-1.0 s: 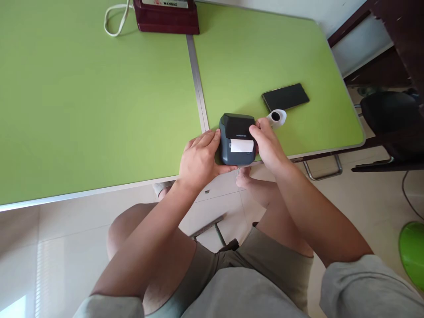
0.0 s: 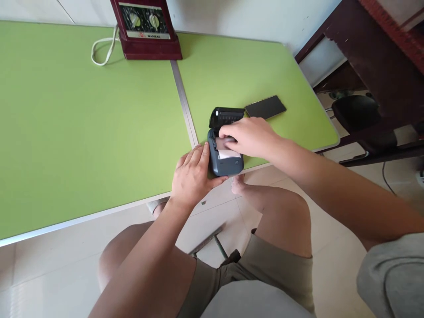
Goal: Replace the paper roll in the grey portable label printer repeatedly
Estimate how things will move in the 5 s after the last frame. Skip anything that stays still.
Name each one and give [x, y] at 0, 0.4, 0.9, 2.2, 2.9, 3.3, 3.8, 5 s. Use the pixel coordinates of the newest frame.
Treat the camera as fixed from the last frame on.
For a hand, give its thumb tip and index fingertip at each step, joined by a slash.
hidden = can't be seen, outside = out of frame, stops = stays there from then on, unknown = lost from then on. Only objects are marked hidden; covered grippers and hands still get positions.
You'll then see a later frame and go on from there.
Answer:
white paper roll with small core: [226, 145] [238, 122] [289, 121] hidden [278, 121] stops
white paper roll with large black core: [258, 128] [258, 128] [258, 128] [270, 124] [225, 139] [229, 148] [232, 156] [231, 154]
left hand: [228, 176]/[208, 143] [227, 176]/[209, 142] [229, 175]/[206, 139] [229, 176]/[208, 141] [228, 177]/[208, 140] [227, 175]/[226, 153] [227, 175]/[226, 152] [226, 176]/[210, 142]
right hand: [228, 138]/[224, 138] [245, 132]/[236, 115] [271, 126]/[281, 124] [260, 127]/[258, 108] [230, 141]/[231, 144] [243, 135]/[242, 128] [239, 136]/[237, 126] [233, 147]/[237, 122]

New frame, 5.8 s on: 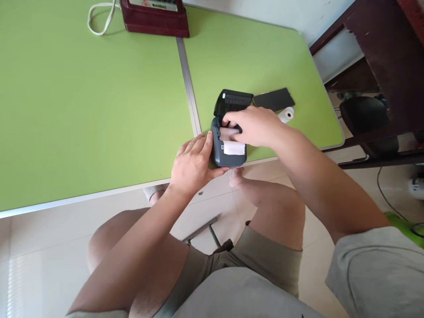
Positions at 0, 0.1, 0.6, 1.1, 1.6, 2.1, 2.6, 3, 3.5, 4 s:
white paper roll with small core: [287, 115] [287, 115] [287, 115] [287, 115] [285, 115] [285, 118] [283, 121] [286, 119] [238, 124] [229, 135]
white paper roll with large black core: [230, 134] [230, 134] [275, 127] [258, 121] stops
right hand: [230, 136]/[222, 127] [230, 137]/[223, 126] [259, 127]/[268, 131] [246, 129]/[254, 118] [273, 124]/[287, 106] [275, 125]/[280, 114] [275, 128]/[281, 111] [277, 126]/[288, 107] [238, 133]/[232, 123] [236, 135]/[233, 141]

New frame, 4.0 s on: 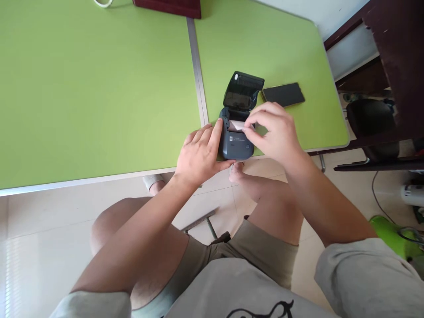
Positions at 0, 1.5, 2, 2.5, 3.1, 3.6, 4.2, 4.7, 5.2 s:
white paper roll with small core: [238, 126] [241, 138] [241, 138] [241, 138] [238, 127] [313, 115] [294, 111] stops
white paper roll with large black core: [268, 118] [268, 118] [268, 118] [268, 118] [268, 118] [268, 118] [268, 118] [263, 123] [244, 117]
right hand: [245, 128]/[242, 133] [244, 120]/[251, 140] [244, 127]/[250, 143] [248, 125]/[259, 120] [241, 129]/[231, 120] [299, 113]/[303, 113] [287, 116]/[298, 99] [255, 128]/[259, 111] [249, 126]/[243, 112]

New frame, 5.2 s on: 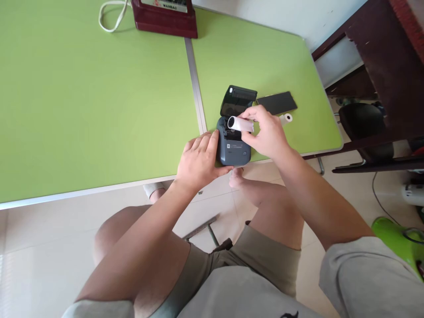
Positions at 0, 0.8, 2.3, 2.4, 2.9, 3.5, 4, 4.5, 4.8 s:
white paper roll with large black core: [241, 125] [238, 139] [238, 146] [238, 146] [238, 146] [238, 132] [272, 133] [261, 125] [264, 124]
left hand: [234, 166]/[217, 131] [230, 166]/[233, 143] [236, 164]/[218, 131] stops
right hand: [246, 133]/[239, 120] [258, 117]/[259, 98] [248, 126]/[243, 114] [246, 129]/[243, 114] [251, 115]/[251, 106] [244, 136]/[235, 123] [256, 131]/[265, 138] [252, 133]/[256, 118] [279, 128]/[288, 112]

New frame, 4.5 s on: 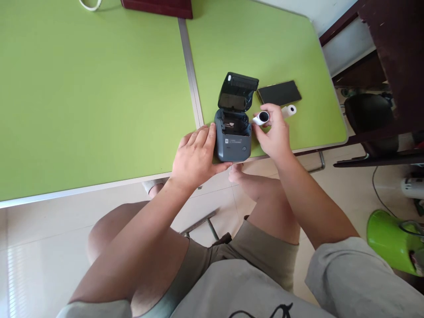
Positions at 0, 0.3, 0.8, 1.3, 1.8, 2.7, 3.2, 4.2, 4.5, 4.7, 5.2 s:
white paper roll with small core: [289, 110] [289, 110] [286, 118] [285, 110] [235, 120] [237, 142] [237, 142] [237, 142] [237, 142] [237, 142] [235, 127]
left hand: [228, 164]/[212, 125] [229, 164]/[213, 125] [233, 160]/[215, 124] [229, 163]/[212, 125] [228, 164]/[213, 125] [228, 162]/[229, 138] [227, 163]/[225, 130] [230, 163]/[214, 125] stops
right hand: [252, 126]/[256, 110] [281, 121]/[291, 104] [276, 123]/[286, 105] [268, 123]/[283, 96] [237, 125]/[239, 126] [258, 115]/[259, 125] [235, 127]/[249, 139] [243, 129]/[261, 131] [252, 101]/[261, 109] [241, 116]/[243, 118] [239, 131]/[228, 119]

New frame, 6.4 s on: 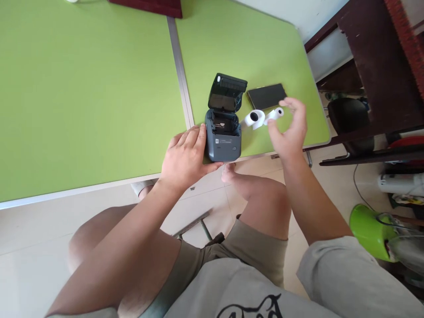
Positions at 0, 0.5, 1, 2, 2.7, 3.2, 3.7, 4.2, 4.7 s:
white paper roll with large black core: [254, 118] [251, 123] [256, 115] [224, 126] [226, 134] [227, 142] stops
left hand: [222, 163]/[204, 125] [223, 163]/[204, 125] [221, 162]/[204, 125] [221, 165]/[203, 124] [220, 163]/[220, 137] [221, 164]/[219, 127] [221, 163]/[216, 128] [226, 162]/[205, 124] [227, 160]/[206, 127]
right hand: [266, 121]/[276, 100] [245, 127]/[247, 118] [249, 122]/[256, 107] [230, 125]/[230, 127] [249, 103]/[248, 89] [235, 124]/[234, 111] [228, 127]/[230, 113] [245, 116]/[236, 112] unknown

